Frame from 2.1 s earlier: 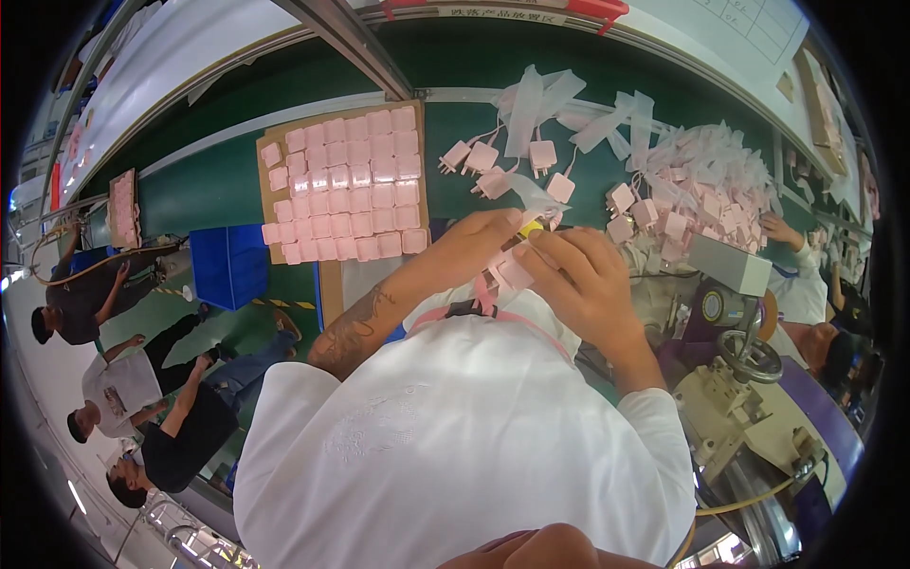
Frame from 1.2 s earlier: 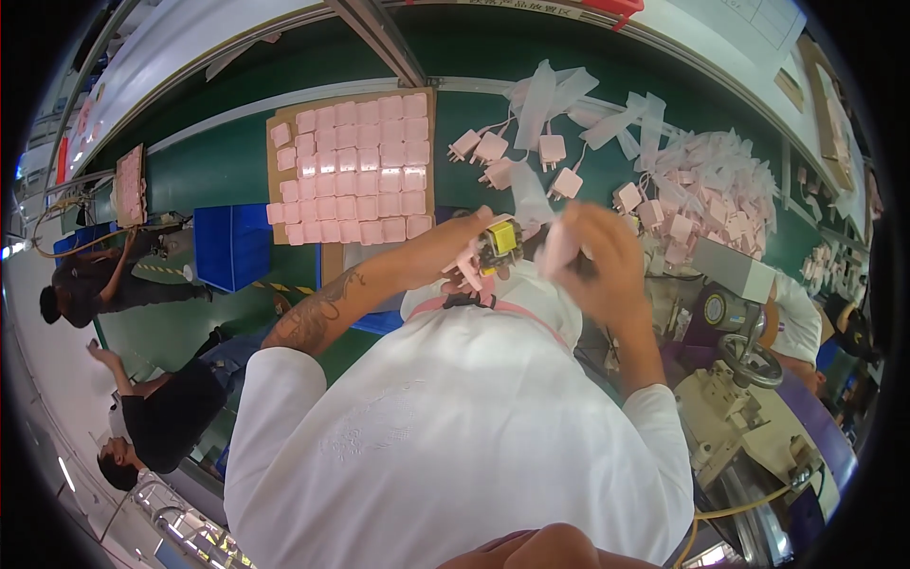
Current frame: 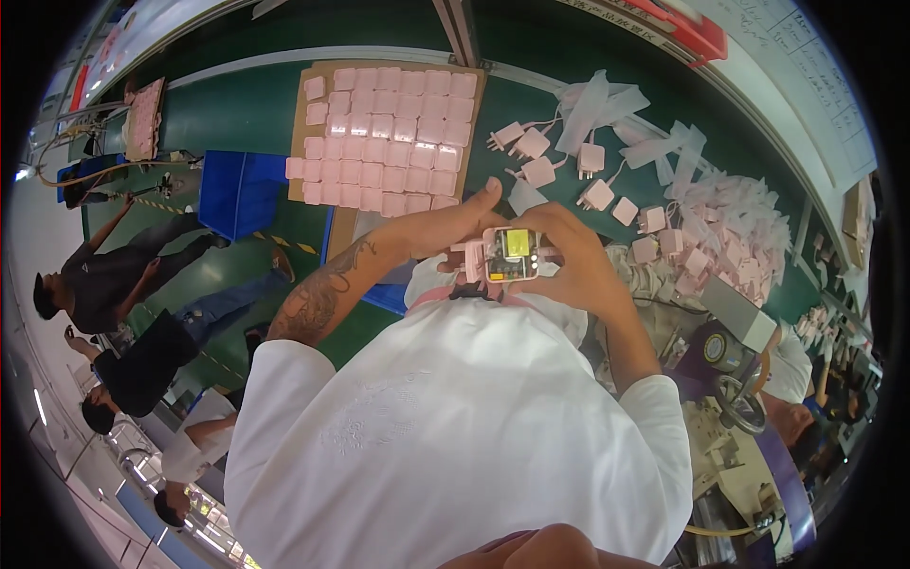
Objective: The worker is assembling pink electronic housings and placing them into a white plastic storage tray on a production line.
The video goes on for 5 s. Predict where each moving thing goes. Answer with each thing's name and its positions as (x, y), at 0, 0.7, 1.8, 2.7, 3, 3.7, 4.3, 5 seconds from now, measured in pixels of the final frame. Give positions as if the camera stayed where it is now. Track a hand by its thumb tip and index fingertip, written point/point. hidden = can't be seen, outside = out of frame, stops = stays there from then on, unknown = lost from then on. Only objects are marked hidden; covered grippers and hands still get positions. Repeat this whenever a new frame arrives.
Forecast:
pink power adapter body with cable: (505, 253) (530, 224) (531, 263) (505, 208) (522, 210) (545, 220) (546, 230) (536, 233)
pink adapter cover: (624, 211) (624, 211) (624, 211) (619, 210) (631, 205) (547, 251) (544, 251) (524, 247)
left hand: (495, 179)/(515, 244) (497, 209)/(514, 205) (515, 283)/(533, 242) (470, 187)/(494, 186) (487, 181)/(513, 190) (529, 237)/(527, 212) (540, 267)/(533, 227) (498, 243)/(511, 209)
right hand: (519, 284)/(518, 222) (541, 257)/(550, 201) (555, 280)/(560, 262) (625, 216)/(631, 198) (630, 217)/(653, 186) (572, 268)/(571, 239) (566, 274)/(566, 257) (541, 268)/(557, 232)

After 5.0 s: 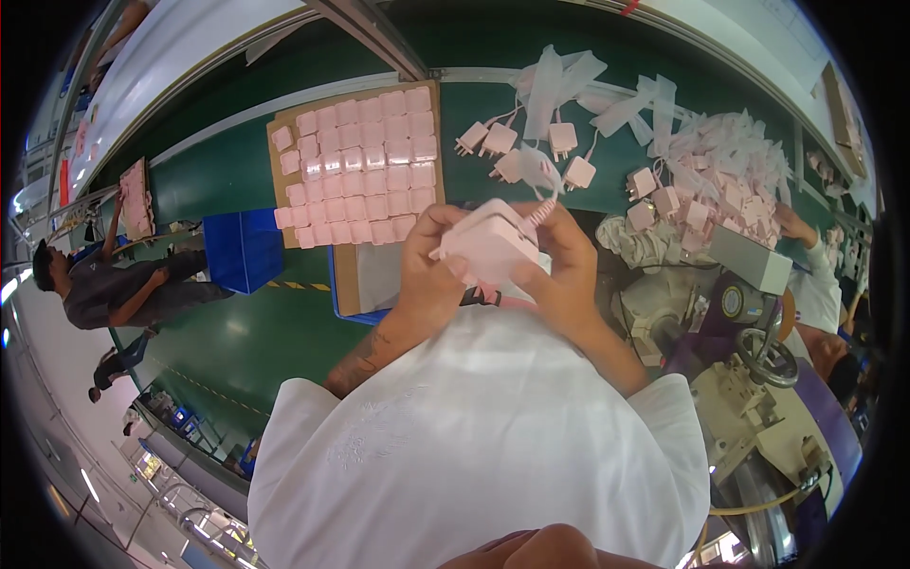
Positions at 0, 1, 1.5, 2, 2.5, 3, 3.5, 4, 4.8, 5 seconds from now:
pink power adapter body with cable: (495, 235) (475, 260) (482, 279) (469, 260) (478, 233) (484, 222) (550, 172) (591, 147) (601, 154) (601, 154)
pink adapter cover: (486, 252) (472, 279) (483, 295) (469, 276) (473, 245) (481, 237) (548, 176) (591, 147) (601, 154) (601, 154)
left hand: (456, 255)/(467, 216) (471, 277)/(478, 237) (486, 314)/(470, 253) (455, 297)/(446, 228) (454, 239)/(454, 195) (485, 245)/(471, 198) (461, 203)/(461, 178) (462, 209)/(472, 198) (470, 195)/(482, 189) (469, 197)/(480, 190)
right hand: (506, 269)/(518, 227) (506, 291)/(513, 251) (487, 323)/(491, 257) (481, 305)/(491, 236) (486, 261)/(486, 214) (482, 257)/(490, 216) (556, 194)/(563, 168) (597, 144)/(594, 140) (662, 196)/(671, 186) (654, 188)/(668, 182)

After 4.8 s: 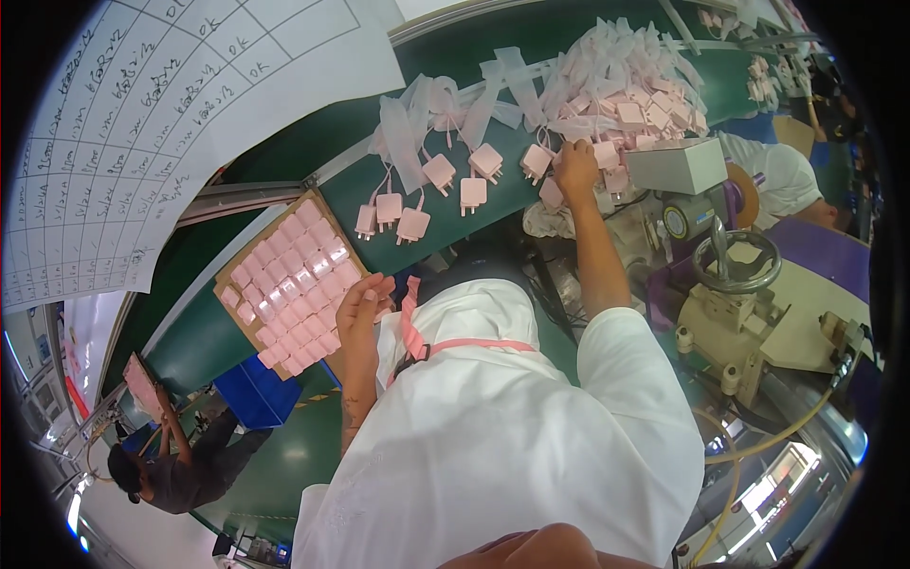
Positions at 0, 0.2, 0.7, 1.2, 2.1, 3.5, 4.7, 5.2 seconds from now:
pink power adapter with cable: (564, 156) (554, 152) (522, 138) (511, 130) (518, 126) stops
pink power adapter with cable: (606, 155) (606, 155) (606, 155) (606, 155) (596, 149) (570, 158) (397, 333) (387, 346)
right hand: (565, 159)/(567, 144) (552, 157)/(562, 143) (528, 127)/(527, 131) (512, 115)/(519, 116) (584, 157)/(607, 150) (582, 154)/(573, 151) (418, 357)/(401, 309) (409, 359)/(396, 313)

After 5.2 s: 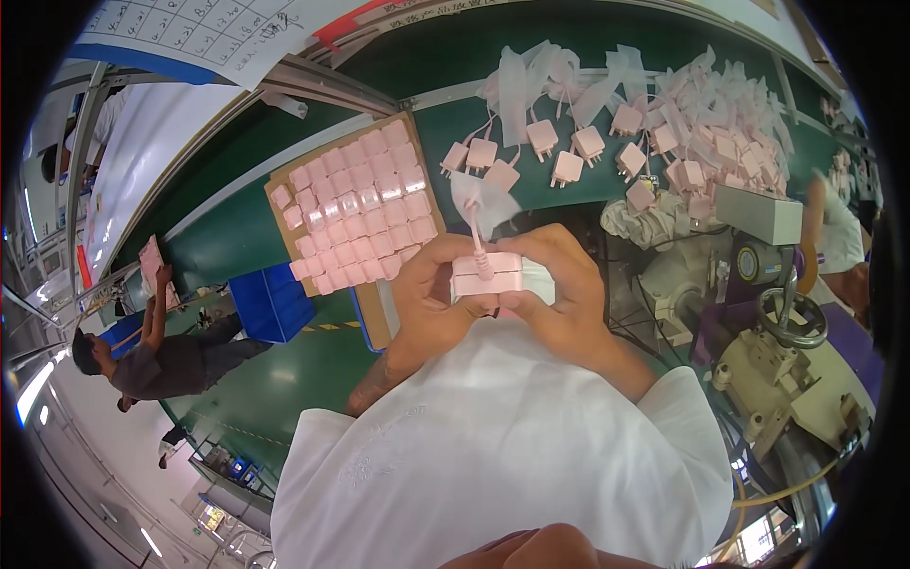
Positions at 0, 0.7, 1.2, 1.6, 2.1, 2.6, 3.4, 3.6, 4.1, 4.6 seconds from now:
pink power adapter with cable: (486, 275) (493, 253) (477, 246) (480, 257) (504, 227) (546, 103) (573, 124) stops
pink power adapter body with cable: (640, 195) (640, 195) (640, 195) (640, 195) (640, 195) (640, 195) (640, 195) (638, 191) (632, 192) (616, 193)
pink adapter cover: (640, 195) (640, 195) (640, 195) (640, 195) (640, 195) (640, 195) (640, 195) (638, 191) (632, 192) (616, 193)
left hand: (497, 298)/(475, 246) (484, 271)/(479, 230) (470, 263)/(483, 227) (470, 270)/(488, 239) (476, 219)/(496, 226) (458, 212)/(475, 207) (471, 218)/(484, 217) (457, 219)/(471, 216) (465, 214)/(478, 213) (469, 213)/(483, 214)
right hand: (501, 298)/(506, 243) (509, 271)/(513, 225) (480, 288)/(521, 288) (472, 302)/(504, 301) (531, 222)/(526, 251) (548, 107)/(565, 98) (598, 125)/(600, 127) (650, 175)/(651, 176) (630, 181)/(653, 180) (620, 174)/(637, 175)

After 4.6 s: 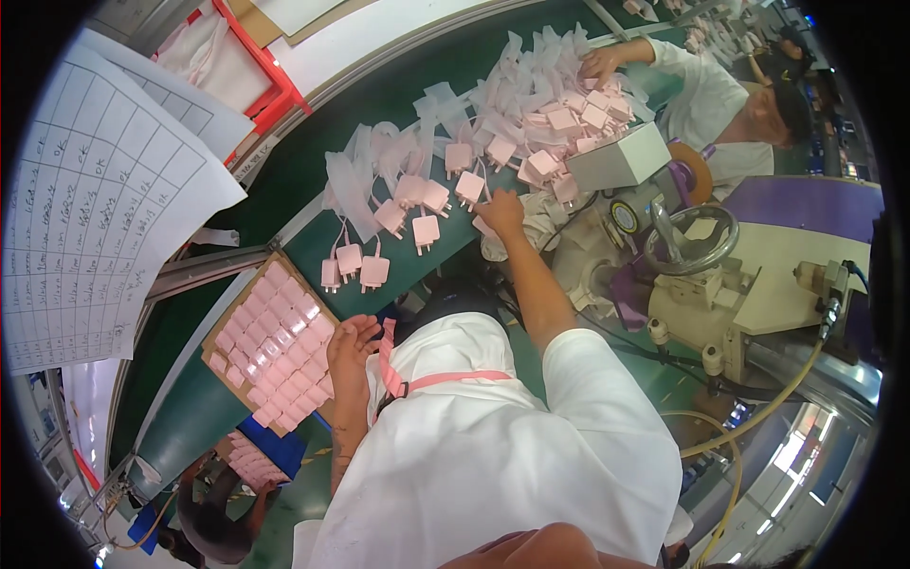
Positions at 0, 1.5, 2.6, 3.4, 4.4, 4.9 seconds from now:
pink power adapter body with cable: (485, 223) (385, 341) (370, 357) (366, 368) (362, 354) (366, 359)
pink adapter cover: (485, 223) (384, 334) (394, 340) (397, 357) (400, 349) (408, 357)
left hand: (350, 324)/(363, 318) (354, 305)/(387, 291) (342, 335)/(377, 322) (335, 333)/(375, 327) (357, 362)/(354, 325) (353, 359)/(358, 326)
right hand: (480, 204)/(498, 195) (392, 350)/(368, 326) (417, 366)/(394, 288) (411, 363)/(369, 330) (409, 353)/(369, 330) (410, 359)/(376, 338)

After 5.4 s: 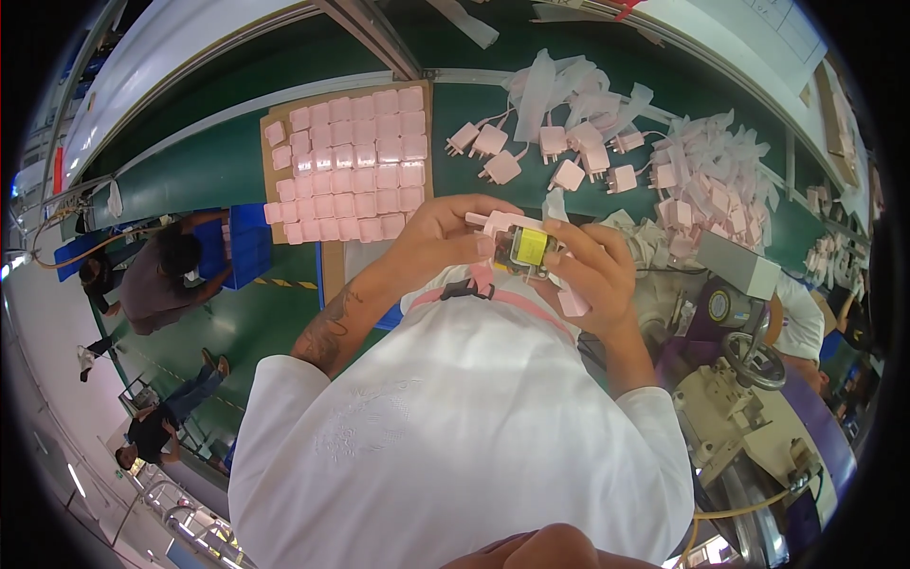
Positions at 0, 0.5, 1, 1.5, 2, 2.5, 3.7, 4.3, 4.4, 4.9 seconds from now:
pink power adapter body with cable: (519, 245) (488, 224) (487, 233) (491, 248) (493, 261) (503, 271) (488, 220) (481, 230) (479, 233) (480, 247)
pink adapter cover: (570, 296) (595, 232) (599, 220) (607, 244) (612, 258) (604, 254) (498, 254) (488, 253) (484, 253) (493, 268)
left hand: (494, 242)/(513, 214) (452, 217)/(478, 197) (444, 215)/(477, 199) (443, 233)/(482, 213) (445, 242)/(487, 223) (455, 255)/(498, 236) (483, 252)/(482, 204) (478, 268)/(476, 217) (477, 271)/(472, 219) (469, 275)/(467, 236)
right hand: (536, 274)/(555, 253) (554, 273)/(586, 187) (664, 229)/(588, 166) (668, 239)/(595, 189) (675, 253)/(605, 228) (654, 231)/(593, 221) (511, 266)/(515, 240) (500, 263)/(500, 247) (496, 265)/(494, 250) (492, 294)/(511, 244)

